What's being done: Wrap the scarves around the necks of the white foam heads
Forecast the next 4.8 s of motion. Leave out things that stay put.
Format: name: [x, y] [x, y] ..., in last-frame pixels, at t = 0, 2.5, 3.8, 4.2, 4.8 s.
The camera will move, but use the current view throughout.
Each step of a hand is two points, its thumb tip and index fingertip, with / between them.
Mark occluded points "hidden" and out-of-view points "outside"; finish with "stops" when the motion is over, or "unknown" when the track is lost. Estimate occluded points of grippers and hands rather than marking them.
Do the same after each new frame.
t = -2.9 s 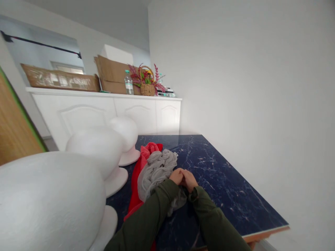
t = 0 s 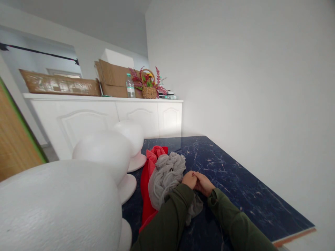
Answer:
white foam head: [64, 208] [64, 238] [223, 175] [218, 170] [220, 173]
left hand: [196, 172]/[198, 176] outside [229, 212]/[207, 182] [222, 197]/[206, 174] [181, 204]/[182, 200]

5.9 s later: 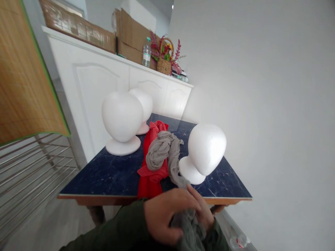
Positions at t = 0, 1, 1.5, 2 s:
gray scarf: [170, 159] [179, 179] [160, 166] [164, 209]
left hand: [187, 224]/[200, 207] [169, 201]/[165, 203] [134, 144]/[106, 116] [122, 197]/[136, 183]

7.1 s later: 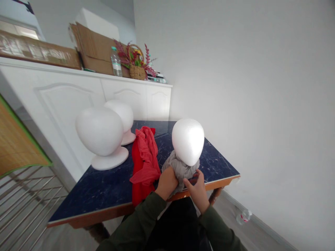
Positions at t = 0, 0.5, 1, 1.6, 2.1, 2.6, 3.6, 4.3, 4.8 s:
white foam head: [188, 144] [188, 144] [186, 145] [203, 124] [199, 122] [195, 120] stops
gray scarf: [181, 171] [176, 169] [180, 174] [190, 141] [189, 140] [188, 139] [195, 135] [195, 140] [195, 140]
left hand: [179, 172]/[181, 168] [162, 159]/[159, 150] [174, 161]/[175, 160] [186, 151]/[182, 145] [187, 161]/[185, 150] [187, 162]/[186, 152] [180, 158]/[184, 152] [161, 159]/[164, 153] [114, 157]/[91, 149]
right hand: [184, 179]/[193, 171] [203, 171]/[201, 168] [197, 164]/[194, 161] [202, 142]/[199, 142] unknown

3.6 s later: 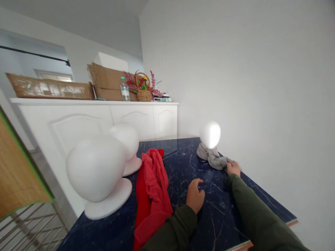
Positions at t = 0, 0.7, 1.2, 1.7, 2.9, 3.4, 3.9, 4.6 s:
white foam head: [99, 174] [99, 174] [97, 173] hidden [193, 168] [189, 167] stops
gray scarf: [215, 158] [220, 168] stops
coral pink scarf: [155, 187] [155, 187] [155, 187] [155, 187] [155, 197] [154, 194] [151, 197] [187, 213]
left hand: [199, 192]/[202, 182] [175, 212]/[179, 200] [112, 200]/[85, 190] unknown
right hand: [229, 164]/[226, 163] [224, 178]/[222, 181] [223, 180]/[222, 182] [224, 178]/[222, 180] [206, 189]/[210, 184] [205, 194]/[207, 193] unknown

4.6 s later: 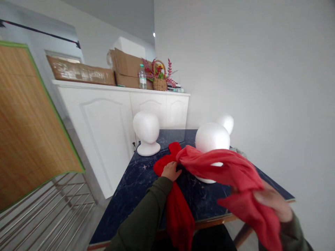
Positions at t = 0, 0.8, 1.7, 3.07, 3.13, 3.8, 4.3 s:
coral pink scarf: [228, 169] [226, 210] [208, 184] [205, 181] [204, 181] [204, 180] [205, 178]
left hand: [181, 171]/[180, 164] [189, 194]/[195, 185] [166, 138]/[174, 135] [212, 177]/[213, 172] [211, 178]/[213, 173] unknown
right hand: [246, 190]/[232, 177] [255, 211]/[243, 202] [278, 170]/[267, 164] [214, 177]/[215, 178] [215, 177]/[214, 178] [213, 178]/[215, 181] [205, 189]/[209, 177]

